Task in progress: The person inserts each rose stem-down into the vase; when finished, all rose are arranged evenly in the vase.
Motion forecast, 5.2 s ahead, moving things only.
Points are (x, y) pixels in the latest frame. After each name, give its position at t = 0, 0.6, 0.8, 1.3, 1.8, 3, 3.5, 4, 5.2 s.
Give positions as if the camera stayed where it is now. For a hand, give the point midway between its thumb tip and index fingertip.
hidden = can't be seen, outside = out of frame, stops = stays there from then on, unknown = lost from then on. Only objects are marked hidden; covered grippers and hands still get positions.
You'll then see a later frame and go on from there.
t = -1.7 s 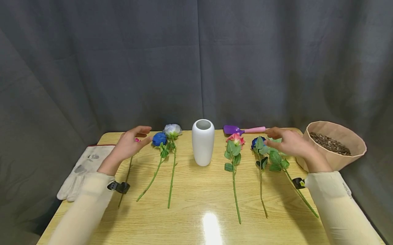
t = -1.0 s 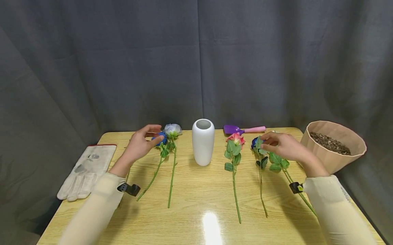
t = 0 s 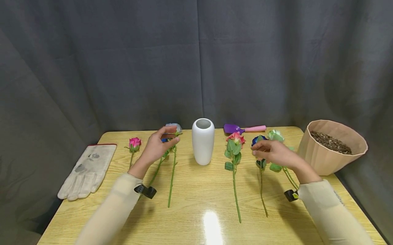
left hand: (180, 133) (189, 133) (191, 133) (194, 133) (196, 133) stops
right hand: (249, 150) (247, 153) (245, 155) (242, 158) (239, 161) (234, 168) stops

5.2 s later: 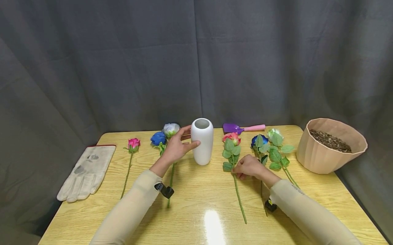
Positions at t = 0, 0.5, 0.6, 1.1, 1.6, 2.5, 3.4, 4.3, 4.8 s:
coral-pink rose with leafy stem: (233, 165) (235, 164) (235, 163) (237, 156) (238, 148) (243, 136) (251, 120) (256, 108) (257, 103)
right hand: (233, 170) (235, 165) (235, 164) (235, 157) (237, 150) (239, 138) (247, 121) (253, 108) (254, 103)

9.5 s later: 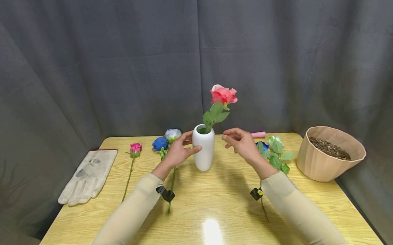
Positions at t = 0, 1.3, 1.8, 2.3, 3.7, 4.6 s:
right hand: (222, 134) (246, 144) (253, 150) (257, 156) (259, 172) (257, 177)

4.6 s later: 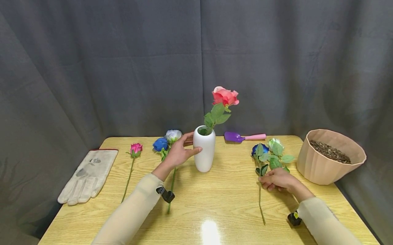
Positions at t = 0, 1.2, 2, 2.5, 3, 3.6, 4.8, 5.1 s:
dark blue rose with leafy stem: (260, 175) (258, 168) (257, 157) (255, 150) (255, 142) (254, 135) (257, 118) (257, 116)
right hand: (257, 178) (257, 168) (253, 158) (250, 151) (250, 143) (250, 136) (252, 120) (253, 118)

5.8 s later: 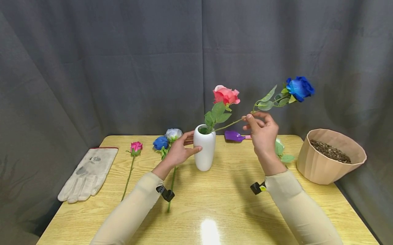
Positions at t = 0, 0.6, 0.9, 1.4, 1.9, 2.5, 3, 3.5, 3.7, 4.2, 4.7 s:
dark blue rose with leafy stem: (251, 114) (239, 115) (235, 115) (231, 115) (227, 118) (220, 122) (216, 125) stops
right hand: (247, 116) (236, 116) (232, 117) (228, 117) (225, 120) (217, 125) (215, 128) (218, 134) (221, 135) (228, 137) (236, 140)

